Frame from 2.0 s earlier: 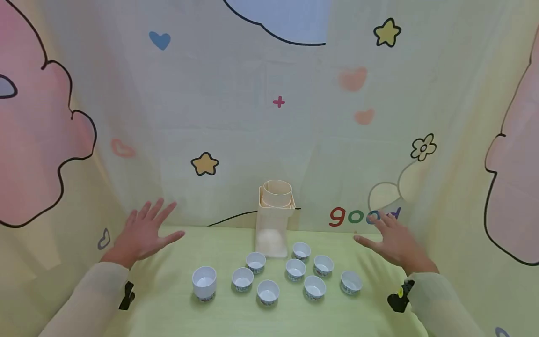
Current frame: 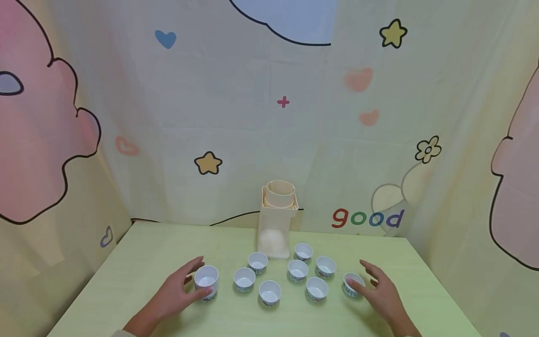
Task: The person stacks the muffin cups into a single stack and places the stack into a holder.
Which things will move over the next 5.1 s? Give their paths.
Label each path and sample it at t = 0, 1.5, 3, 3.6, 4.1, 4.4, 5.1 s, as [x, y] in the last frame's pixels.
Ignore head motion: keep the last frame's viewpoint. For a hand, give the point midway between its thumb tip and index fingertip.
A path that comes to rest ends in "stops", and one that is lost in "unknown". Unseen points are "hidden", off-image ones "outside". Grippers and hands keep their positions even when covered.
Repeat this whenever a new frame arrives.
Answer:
white patterned muffin cup: [353, 286] [353, 284] [351, 281] [335, 277] [322, 275] [315, 275] [299, 277]
right hand: [351, 263] [349, 273] [345, 270] [330, 265] [320, 264] [313, 265] [297, 267]

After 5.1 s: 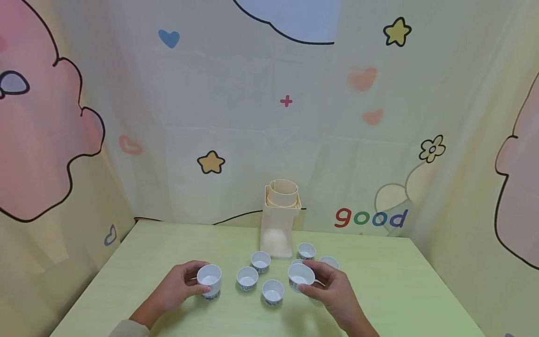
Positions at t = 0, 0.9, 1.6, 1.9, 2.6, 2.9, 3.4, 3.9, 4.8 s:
white patterned muffin cup: [302, 276] [276, 281] [259, 281] [250, 281] [234, 277] [228, 272] [218, 264] [211, 264] [210, 270]
right hand: [300, 266] [278, 271] [262, 272] [255, 272] [239, 268] [234, 263] [226, 255] [219, 255] [218, 261]

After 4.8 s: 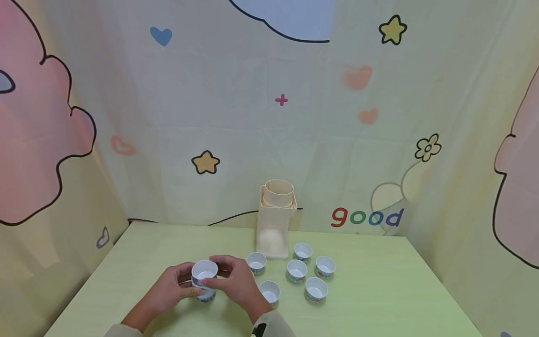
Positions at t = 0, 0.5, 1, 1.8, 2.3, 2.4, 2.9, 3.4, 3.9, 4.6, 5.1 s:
right hand: [213, 263] [213, 264] [212, 266] [213, 267] [222, 266] [225, 266] [244, 269] [264, 272] [286, 273] [310, 272] [315, 272]

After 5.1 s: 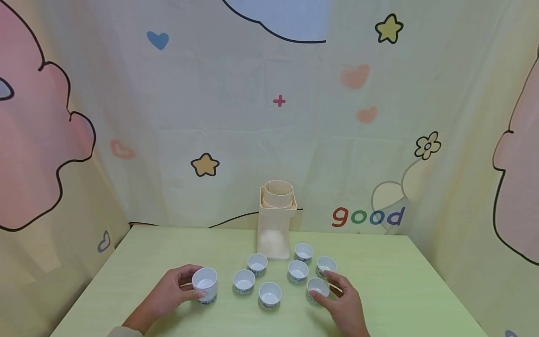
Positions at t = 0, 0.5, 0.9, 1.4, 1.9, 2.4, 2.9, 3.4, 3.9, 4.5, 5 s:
white patterned muffin cup: [318, 289] [317, 289] [318, 289] [318, 289] [317, 290] [316, 290] [310, 290] [304, 289] [296, 289] [284, 288] [276, 285]
right hand: [316, 272] [316, 277] [315, 278] [315, 278] [315, 279] [313, 280] [308, 278] [301, 277] [294, 277] [283, 276] [277, 274]

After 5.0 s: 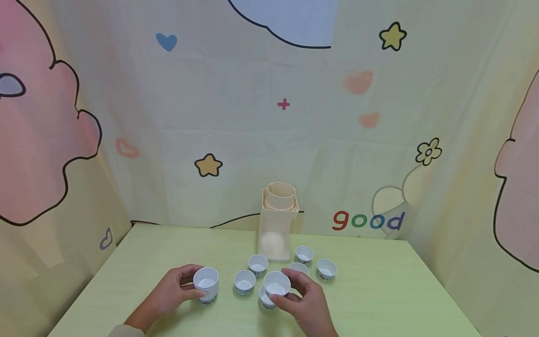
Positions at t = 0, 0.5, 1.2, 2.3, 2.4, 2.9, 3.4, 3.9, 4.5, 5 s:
white patterned muffin cup: [277, 286] [264, 283] [248, 280] [230, 273] [228, 273] [221, 270] [216, 268] [209, 268] [207, 270] [206, 274]
right hand: [278, 274] [267, 273] [253, 271] [236, 263] [235, 263] [229, 261] [224, 258] [218, 259] [216, 260] [215, 263]

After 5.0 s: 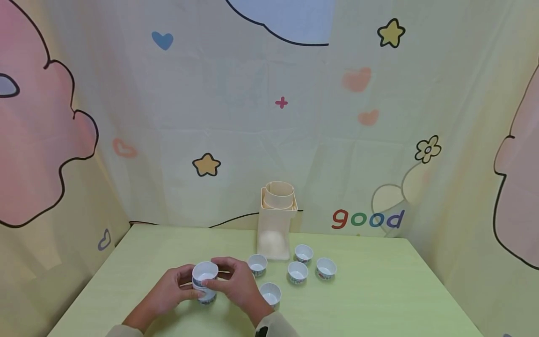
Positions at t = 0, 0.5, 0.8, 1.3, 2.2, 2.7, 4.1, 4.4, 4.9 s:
right hand: [214, 264] [214, 266] [214, 268] [214, 267] [214, 268] [219, 271] [271, 266] [284, 262] [304, 254]

